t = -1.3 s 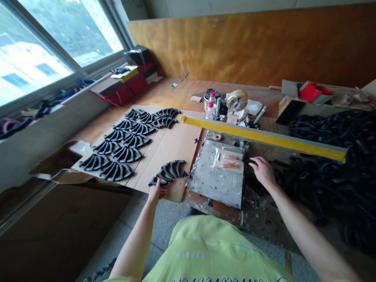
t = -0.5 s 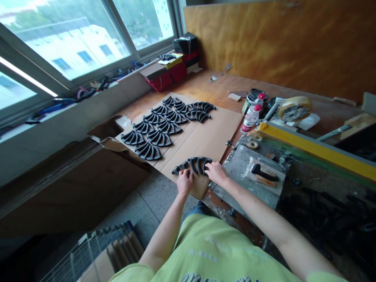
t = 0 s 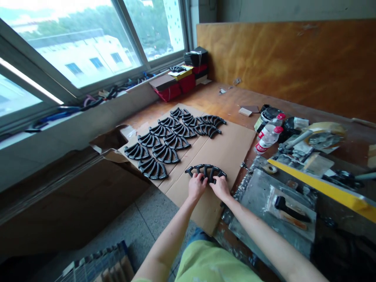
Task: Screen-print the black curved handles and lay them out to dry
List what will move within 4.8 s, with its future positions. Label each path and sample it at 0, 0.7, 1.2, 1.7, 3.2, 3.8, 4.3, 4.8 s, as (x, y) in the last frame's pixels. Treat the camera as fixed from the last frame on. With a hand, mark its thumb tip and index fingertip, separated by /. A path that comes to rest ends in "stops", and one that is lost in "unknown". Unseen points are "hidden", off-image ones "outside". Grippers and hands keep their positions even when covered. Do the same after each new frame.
yellow-edged screen printing frame: (326, 186) (326, 186) (326, 186) (290, 208) (336, 234) outside outside (347, 261)
bunch of black curved handles: (206, 172) (203, 140) stops
black curved handle: (291, 210) (291, 210) hidden hidden hidden (258, 213) (259, 216) (261, 222)
left hand: (206, 178)/(204, 176) (201, 147)/(199, 143) (228, 167)/(227, 165) (283, 185)/(283, 185) (290, 187)/(283, 183) (259, 210)/(254, 215) unknown
right hand: (211, 183)/(214, 177) (205, 149)/(208, 144) (271, 199)/(268, 190) unknown

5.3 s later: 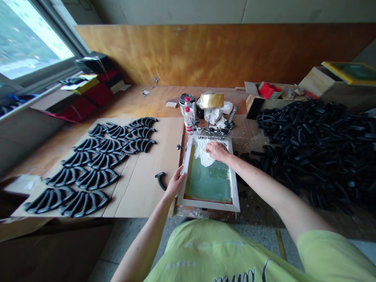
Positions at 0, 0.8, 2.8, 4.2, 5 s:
yellow-edged screen printing frame: (209, 174) (210, 174) (212, 169) (210, 174) (221, 135)
small wooden squeegee: (209, 150) (207, 134) (207, 130) (206, 135) (213, 125)
left hand: (186, 173)/(184, 167) (182, 167)/(182, 161) (176, 158)/(183, 156) (181, 167)/(182, 161) (191, 172)/(196, 178)
right hand: (209, 151)/(208, 153) (211, 138)/(207, 126) (235, 148)/(231, 148) (211, 137)/(208, 126) (200, 179)/(198, 176)

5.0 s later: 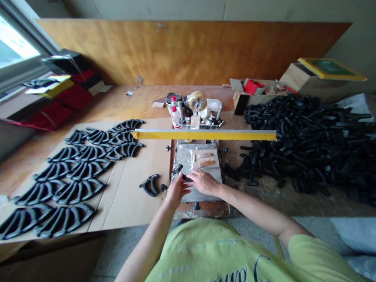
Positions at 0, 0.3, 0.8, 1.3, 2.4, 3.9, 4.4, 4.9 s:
yellow-edged screen printing frame: (204, 136) (204, 136) (204, 136) (202, 169) (201, 173) (204, 132) (207, 132) (201, 171)
small wooden squeegee: (195, 122) (195, 122) (195, 122) (195, 122) (197, 161) (200, 121) (200, 121) (200, 134)
black curved handle: (181, 173) (139, 199) (143, 194) stops
black curved handle: hidden (229, 167) (205, 159) hidden hidden (140, 200) stops
black curved handle: hidden hidden hidden hidden hidden (231, 164) (200, 159) hidden
left hand: (182, 173)/(188, 178) (139, 198)/(147, 203) (151, 152)/(155, 154) (161, 161)/(172, 161) (175, 177)/(174, 171) (142, 199)/(146, 209) (152, 133)/(165, 133) (174, 173)/(172, 166)
right hand: (191, 178)/(189, 176) (231, 169)/(226, 162) (212, 160)/(206, 157) (226, 149)/(220, 148) (202, 160)/(199, 162) (230, 168)/(228, 164) (203, 162)/(199, 160) (207, 138)/(205, 130)

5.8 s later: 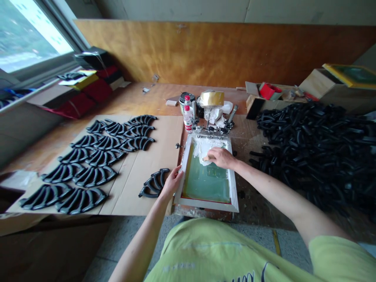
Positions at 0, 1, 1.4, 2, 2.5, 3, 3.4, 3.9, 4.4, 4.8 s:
yellow-edged screen printing frame: (208, 173) (220, 135) (220, 135) (225, 133) (208, 172) (207, 173) (207, 174) (230, 133) (203, 134) (203, 134)
small wooden squeegee: (207, 157) (210, 122) (210, 122) (210, 122) (208, 135) (207, 156) (207, 143) (207, 120) hidden hidden
black curved handle: hidden (185, 179) (143, 200) (141, 201) (139, 202) (139, 202) (139, 202) (139, 202) (139, 202) hidden
black curved handle: hidden hidden (251, 167) (208, 159) hidden hidden hidden (211, 160) (172, 185) (143, 212)
left hand: (184, 171)/(182, 167) (181, 179)/(188, 184) (145, 200)/(150, 206) (169, 125)/(180, 130) (184, 174)/(180, 167) (183, 174)/(180, 168) (182, 173)/(178, 166) (169, 126)/(182, 129) (164, 185)/(172, 188) (135, 210)/(146, 214)
right hand: (208, 159)/(206, 157) (208, 176)/(204, 175) (251, 167)/(247, 167) (214, 162)/(209, 159) (212, 140)/(209, 131) (211, 157)/(210, 159) (207, 149)/(203, 141) (227, 149)/(227, 147) (175, 191)/(174, 188) (154, 192)/(155, 186)

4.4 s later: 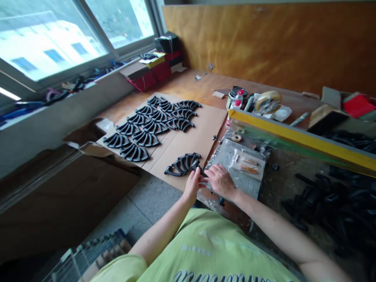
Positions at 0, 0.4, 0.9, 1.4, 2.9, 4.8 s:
black curved handle: (200, 171) (169, 181) (168, 177) hidden hidden hidden
bunch of black curved handles: hidden (182, 164) (181, 165) (180, 165) (172, 136) (172, 136)
left hand: (198, 168)/(202, 174) (166, 177)/(172, 185) (167, 178)/(170, 183) (176, 174)/(175, 171) (171, 144)/(169, 141) unknown
right hand: (206, 177)/(205, 174) (183, 170)/(186, 165) (185, 165)/(187, 165) (186, 167)/(187, 165) (181, 144)/(180, 139) (303, 210)/(307, 208)

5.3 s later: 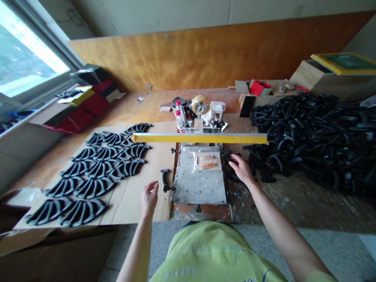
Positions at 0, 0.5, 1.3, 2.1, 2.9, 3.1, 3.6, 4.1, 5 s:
yellow-edged screen printing frame: (200, 139) (200, 139) (201, 163) (200, 175) (198, 176) (198, 163) (204, 139) stops
small wooden squeegee: (199, 125) (199, 125) (199, 125) (199, 153) (196, 140) (198, 126) stops
black curved handle: (233, 160) (200, 160) hidden hidden hidden hidden (201, 159) (182, 174) (153, 180)
left hand: (157, 183)/(158, 182) (156, 157)/(158, 155) (161, 152)/(171, 153) (178, 174)/(177, 169) (173, 171)/(174, 166) (161, 153)/(170, 152) (189, 168)/(194, 169) (184, 176)/(188, 181) (156, 176)/(159, 181)
right hand: (230, 163)/(229, 156) (199, 165)/(195, 156) (231, 144)/(228, 143) (203, 155)/(202, 156) (198, 146)/(195, 135) (218, 126)/(219, 119) (204, 167)/(203, 166) (236, 161)/(234, 158) (228, 160)/(226, 157)

